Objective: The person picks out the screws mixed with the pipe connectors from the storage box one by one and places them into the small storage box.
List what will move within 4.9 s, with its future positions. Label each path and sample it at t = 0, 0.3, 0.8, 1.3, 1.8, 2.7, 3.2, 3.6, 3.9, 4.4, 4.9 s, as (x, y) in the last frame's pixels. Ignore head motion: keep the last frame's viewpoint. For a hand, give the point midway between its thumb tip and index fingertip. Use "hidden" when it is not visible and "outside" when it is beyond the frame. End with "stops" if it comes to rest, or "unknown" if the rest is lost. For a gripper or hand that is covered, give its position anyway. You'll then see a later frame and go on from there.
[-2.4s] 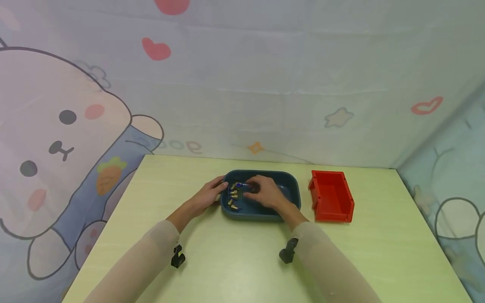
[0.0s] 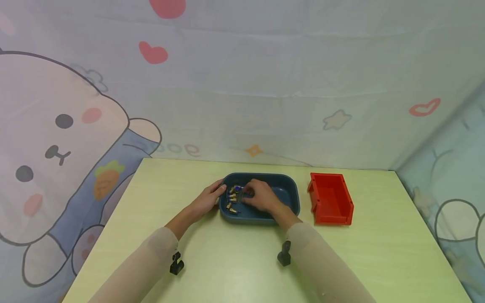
small dark screw: hidden hidden hidden (241, 195) (242, 191) (254, 189) (259, 187) (266, 186) (275, 183) (287, 181) (297, 179)
right hand: (241, 193) (242, 193) (241, 193) (241, 192) (242, 190) (251, 188) (257, 187) (263, 186) (271, 185) (283, 182) (292, 179)

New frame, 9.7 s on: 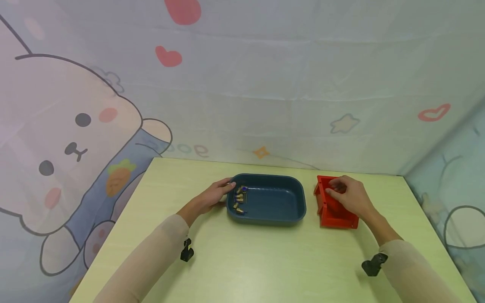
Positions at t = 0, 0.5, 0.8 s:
right hand: (322, 186) (318, 182) (311, 181)

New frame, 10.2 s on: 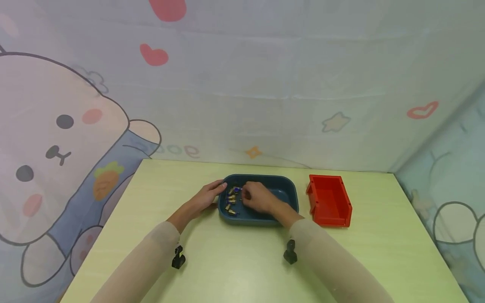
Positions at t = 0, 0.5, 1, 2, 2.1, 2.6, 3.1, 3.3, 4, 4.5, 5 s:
small dark screw: (242, 199) (244, 198) (248, 196) (256, 195) (256, 195) (263, 190) (276, 182) (281, 180) (290, 179) (301, 178) (308, 176)
right hand: (243, 196) (244, 195) (247, 193) (256, 194) (256, 193) (261, 190) (273, 182) (278, 181) (287, 179) (298, 178) (306, 176)

